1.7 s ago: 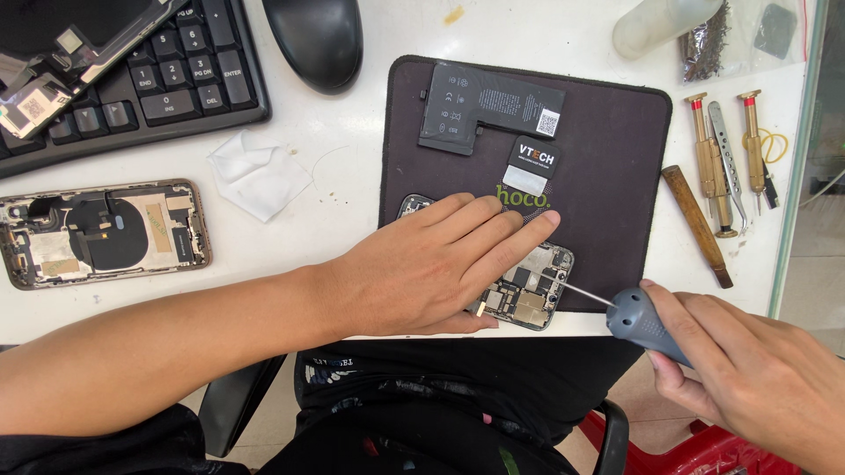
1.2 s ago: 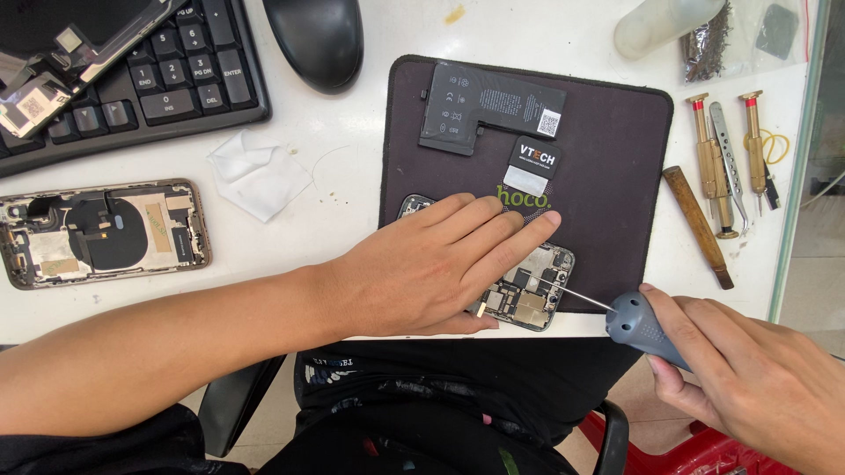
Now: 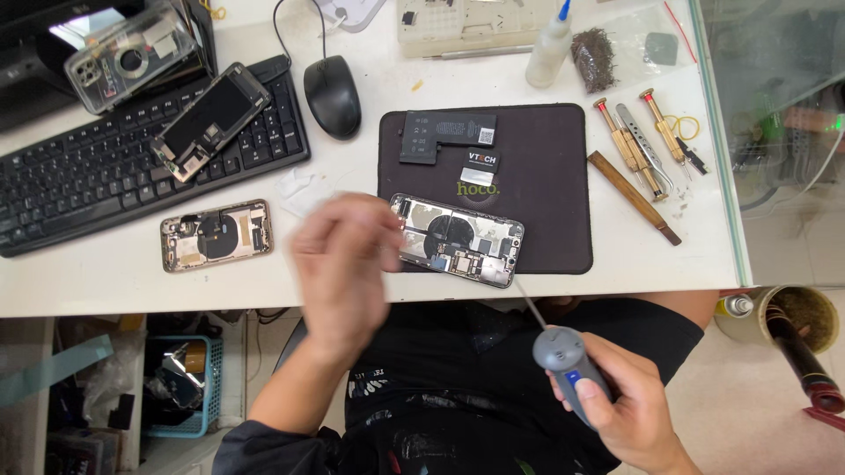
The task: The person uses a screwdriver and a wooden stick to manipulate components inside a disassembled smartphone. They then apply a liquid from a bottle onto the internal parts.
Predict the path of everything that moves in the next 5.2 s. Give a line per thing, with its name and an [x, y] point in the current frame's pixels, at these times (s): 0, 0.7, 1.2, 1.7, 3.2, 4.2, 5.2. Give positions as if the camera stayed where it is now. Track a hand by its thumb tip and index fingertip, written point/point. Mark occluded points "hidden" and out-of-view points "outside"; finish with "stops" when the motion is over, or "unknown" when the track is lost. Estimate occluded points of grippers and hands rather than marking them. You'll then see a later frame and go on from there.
grey electric screwdriver: [570, 369] [606, 319] [605, 285] [600, 261] [608, 276] [615, 287] [619, 290]
left hand: [374, 217]/[392, 223] [320, 209]/[320, 193] [424, 270]/[420, 212] [469, 266]/[467, 192] stops
right hand: [577, 375]/[552, 339] [607, 312]/[596, 295] [599, 303]/[596, 250] [617, 284]/[593, 230] [627, 304]/[599, 250] [632, 319]/[608, 263] [638, 319]/[612, 264]

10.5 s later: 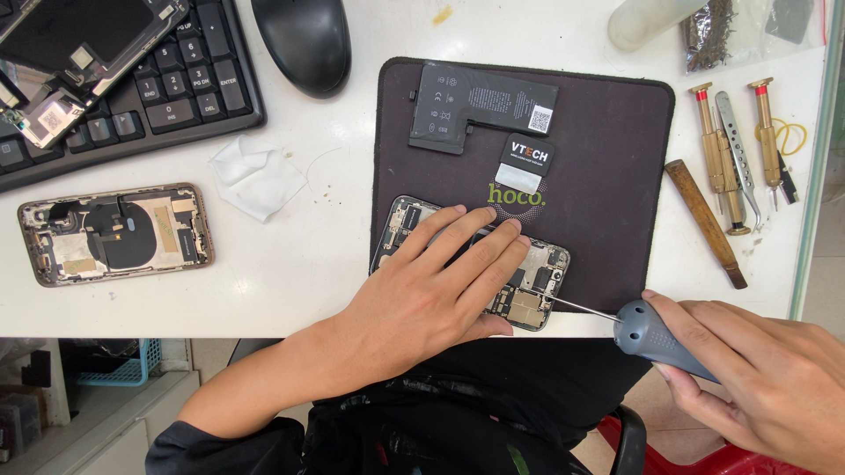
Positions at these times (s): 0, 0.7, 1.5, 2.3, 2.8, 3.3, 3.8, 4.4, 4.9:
right hand: [672, 377]/[650, 301] [673, 374]/[652, 299] [670, 373]/[670, 307] [660, 369]/[661, 303] stops

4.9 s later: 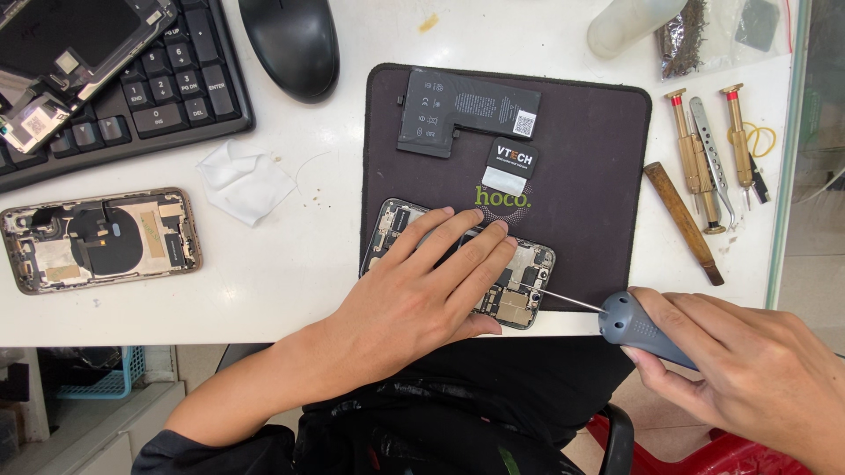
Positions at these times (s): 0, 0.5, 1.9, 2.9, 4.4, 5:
grey electric screwdriver: [640, 327] [642, 327] [626, 341] [646, 389] [637, 368] [640, 359]
right hand: [637, 362]/[644, 294] [640, 362]/[646, 295] [621, 377]/[644, 315] [633, 403]/[637, 345] [634, 368]/[628, 333] [631, 371]/[648, 321]

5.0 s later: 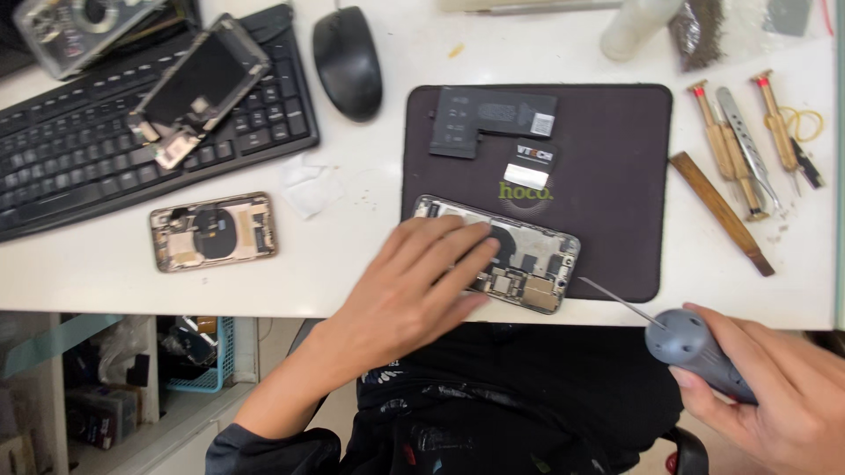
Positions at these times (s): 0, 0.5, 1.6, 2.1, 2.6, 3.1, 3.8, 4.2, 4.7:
grey electric screwdriver: [693, 351] [689, 319] [765, 380] [760, 369] [756, 364] [725, 344] [692, 260] [682, 290] [702, 262]
left hand: [481, 302]/[489, 239] [536, 316]/[540, 248] [525, 276]/[539, 269] [548, 281]/[550, 269] [540, 261]/[549, 250] outside/[521, 449] [513, 308]/[525, 228] [508, 305]/[512, 219] [509, 302]/[508, 211]
right hand: [684, 366]/[700, 310] [690, 343]/[699, 285] [748, 395]/[765, 338] [739, 383]/[758, 329] [736, 379]/[753, 324] [706, 358]/[718, 298] [671, 269]/[704, 220] [672, 303]/[687, 252] [691, 280]/[714, 225]

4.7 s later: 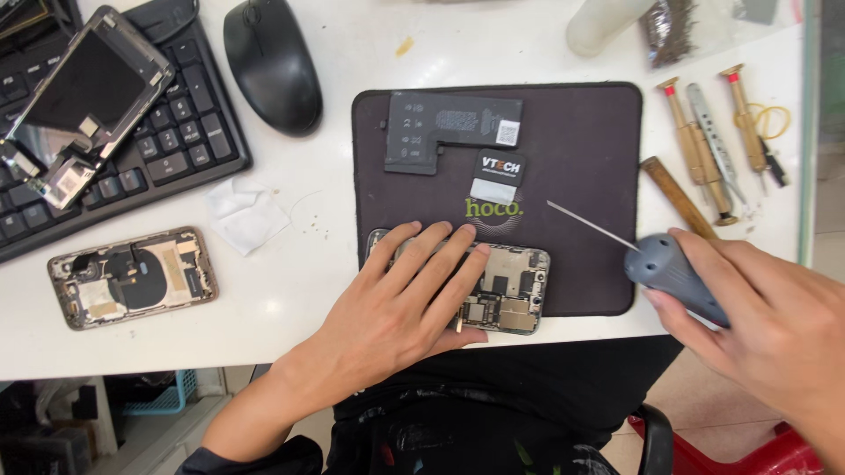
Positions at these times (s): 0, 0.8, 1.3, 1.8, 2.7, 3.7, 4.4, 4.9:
grey electric screwdriver: [672, 273] [634, 220] [518, 187] stops
plastic squeeze bottle with blue nozzle: [606, 22] [606, 22] [596, 1] [585, 202] [512, 222] [515, 224] [523, 245] [512, 254]
opened smartphone with logic board: [457, 281] [458, 273] [455, 269] [445, 263] [436, 264] stops
left hand: [485, 338]/[478, 245] [410, 338]/[385, 248] [400, 330]/[378, 264] [384, 318]/[337, 214] [380, 320]/[337, 216] stops
right hand: [662, 293]/[685, 239] [630, 159]/[691, 90] [566, 71]/outside [561, 227]/[529, 159] [520, 257]/[462, 204] [519, 258]/[465, 206] [520, 263]/[473, 223] [514, 294]/[462, 240]

